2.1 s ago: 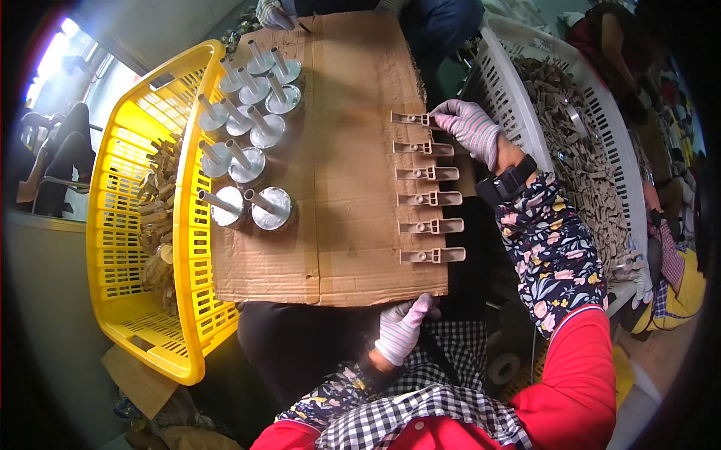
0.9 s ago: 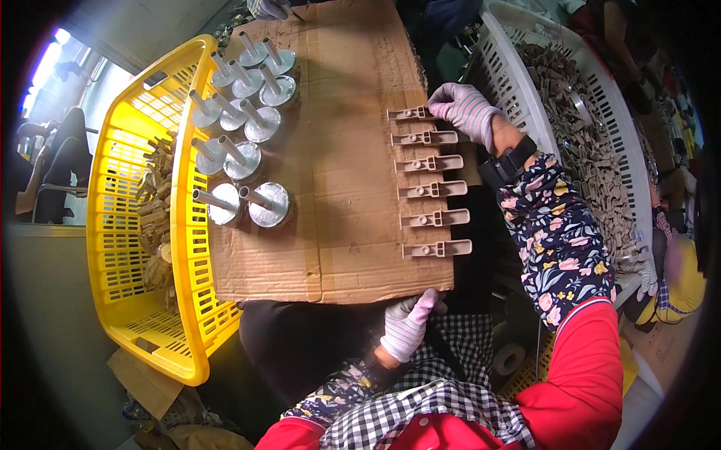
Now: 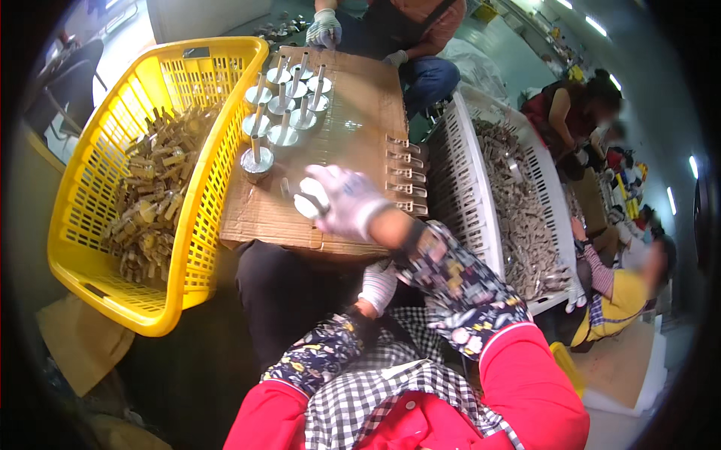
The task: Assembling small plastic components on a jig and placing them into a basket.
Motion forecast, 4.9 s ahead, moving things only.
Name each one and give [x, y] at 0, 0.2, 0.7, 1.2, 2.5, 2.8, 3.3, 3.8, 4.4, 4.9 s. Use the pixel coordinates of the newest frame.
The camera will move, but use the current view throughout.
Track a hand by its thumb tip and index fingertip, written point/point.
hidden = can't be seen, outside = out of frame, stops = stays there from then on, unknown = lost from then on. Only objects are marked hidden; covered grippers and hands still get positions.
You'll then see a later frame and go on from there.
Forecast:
round metal jig with stem: [312, 199] [344, 240] [410, 211] [398, 212] [391, 209] [393, 208] [399, 200] [399, 194] [401, 179] [411, 164]
left hand: [399, 267]/[400, 262] [378, 244]/[383, 235] [404, 256]/[409, 263] [407, 257]/[412, 266] [389, 237]/[378, 187] [393, 232]/[379, 186] [406, 217]/[393, 191] [408, 197]/[389, 188] [389, 188]/[381, 186] [405, 154]/[394, 170]
right hand: [318, 225]/[312, 175] [365, 256]/[350, 216] [410, 232]/[419, 187] [399, 231]/[400, 192] [398, 226]/[393, 197] [408, 203]/[401, 189] [414, 185]/[409, 169] [404, 218]/[401, 174] [402, 196]/[398, 165] [407, 176]/[407, 165]

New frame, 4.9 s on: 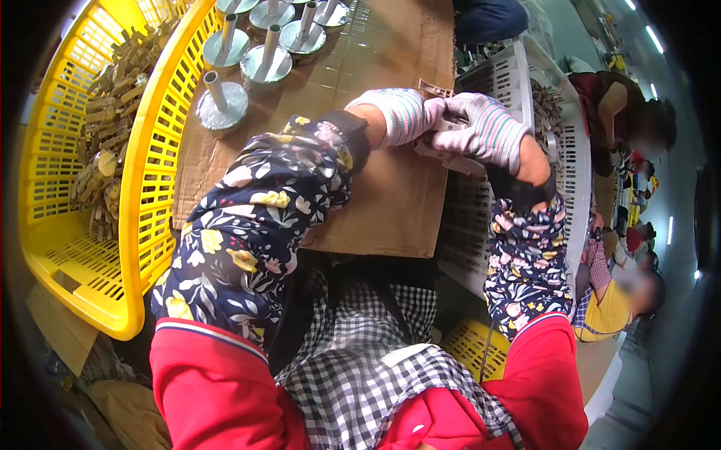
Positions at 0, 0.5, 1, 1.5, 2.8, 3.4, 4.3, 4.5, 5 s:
round metal jig with stem: [446, 120] [428, 120] [431, 107] [437, 95] [423, 66] [422, 98] [416, 158] [414, 161] [410, 118]
left hand: [442, 106]/[418, 120] [431, 85]/[416, 102] [417, 76]/[395, 93] [441, 78]/[409, 98] [430, 38]/[400, 55] [422, 11]/[402, 30] [370, 162]/[362, 164] [397, 193]/[386, 183] [425, 115]/[396, 129]
right hand: [440, 140]/[440, 120] [429, 140]/[437, 85] [435, 138]/[440, 82] [436, 119]/[433, 75] [427, 96]/[440, 52] [431, 51]/[433, 33] [406, 202]/[408, 174] [409, 221]/[409, 187] [426, 159]/[430, 151]

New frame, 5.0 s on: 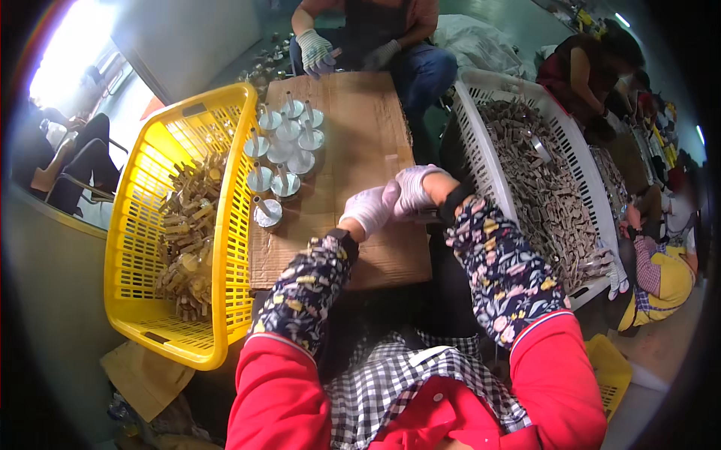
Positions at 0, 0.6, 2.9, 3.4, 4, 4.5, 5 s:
round metal jig with stem: [387, 189] [380, 162] [378, 100] [384, 148] [393, 258] [389, 239] [363, 272]
left hand: [393, 183]/[386, 200] [370, 140]/[369, 160] [370, 84]/[368, 101] [375, 126]/[367, 146] [375, 269]/[373, 263] [383, 257]/[385, 252] [378, 294]/[380, 284]
right hand: [401, 213]/[408, 206] [393, 178]/[388, 140] [386, 112]/[387, 99] [393, 161]/[396, 141] [402, 282]/[398, 241] [448, 164]/[410, 182] [417, 303]/[409, 302]

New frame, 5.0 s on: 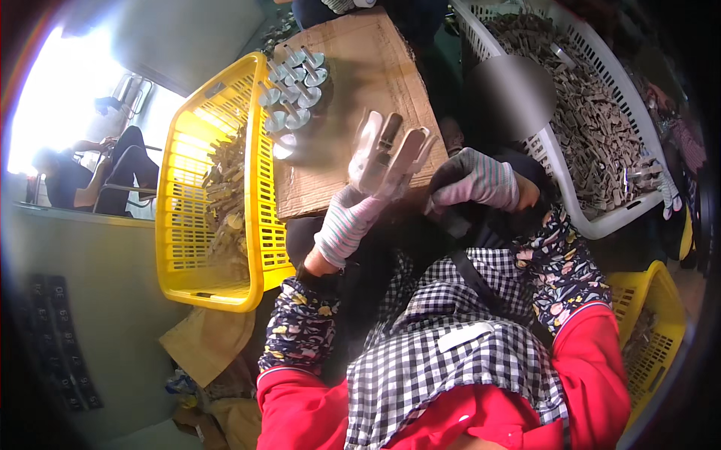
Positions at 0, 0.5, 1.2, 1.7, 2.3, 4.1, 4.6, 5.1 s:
round metal jig with stem: [375, 173] [334, 172] [353, 179] [368, 179] [419, 199] [409, 201] [377, 198] [227, 237]
left hand: [393, 193]/[398, 186] [342, 183]/[341, 181] [357, 197]/[365, 205] [369, 202]/[375, 232] [407, 236]/[437, 217] [366, 207]/[402, 187] [348, 224]/[405, 210] [218, 241]/[219, 245]
right hand: [440, 202]/[434, 204] [425, 201]/[424, 201] [418, 164]/[419, 146] [403, 153]/[405, 130] [418, 172]/[384, 152] [410, 220]/[394, 175] [398, 201]/[360, 187] [400, 212]/[394, 195]

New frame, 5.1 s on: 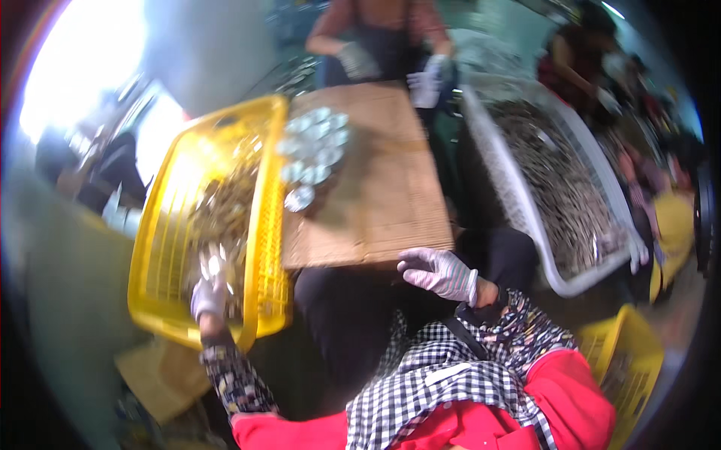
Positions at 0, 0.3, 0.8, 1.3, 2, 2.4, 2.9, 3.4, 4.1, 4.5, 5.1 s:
left hand: [207, 276]/[207, 280] [327, 189]/[330, 182] [413, 74]/[424, 94] [424, 85]/[425, 93] [415, 197]/[418, 207] [425, 228]/[428, 234] [429, 247]/[432, 254] [425, 258]/[427, 265] [428, 257]/[430, 262] [425, 258]/[426, 259] [438, 252]/[443, 255]
right hand: [405, 276]/[398, 259] [489, 256]/[487, 236] [505, 276]/[504, 258] [503, 276]/[506, 259] [492, 276]/[495, 259] [493, 289]/[491, 278] [530, 252]/[523, 236] [548, 225]/[558, 221] [554, 209]/[560, 202] [636, 157]/[630, 163] [488, 283]/[493, 277]

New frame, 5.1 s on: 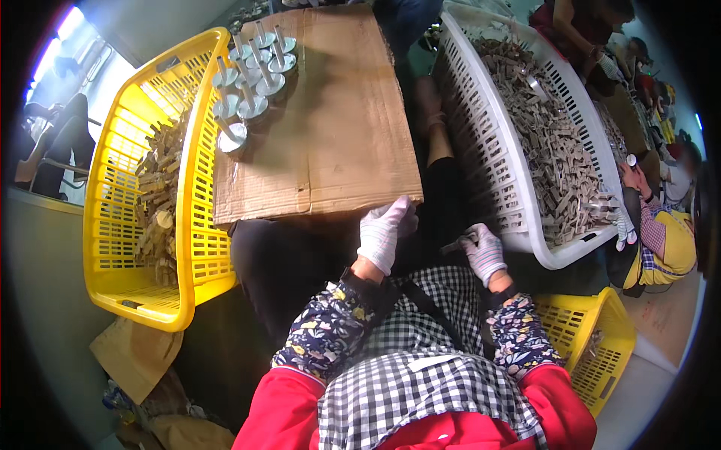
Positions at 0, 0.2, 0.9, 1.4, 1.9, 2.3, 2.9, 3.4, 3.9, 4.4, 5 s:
beige plastic clip: [455, 245] [463, 240] [398, 167] [396, 170] [392, 174] [405, 171] stops
beige plastic clip: hidden hidden hidden hidden hidden hidden hidden hidden [500, 116] [401, 148] [394, 152]
right hand: [463, 237]/[468, 231] [476, 235]/[478, 228] [419, 159]/[416, 163] [413, 162]/[413, 164] [410, 167]/[417, 158] [508, 131]/[509, 123] [532, 191]/[531, 197] [544, 176]/[550, 167] [524, 128]/[516, 118] [418, 143]/[415, 142] [411, 146]/[408, 145]

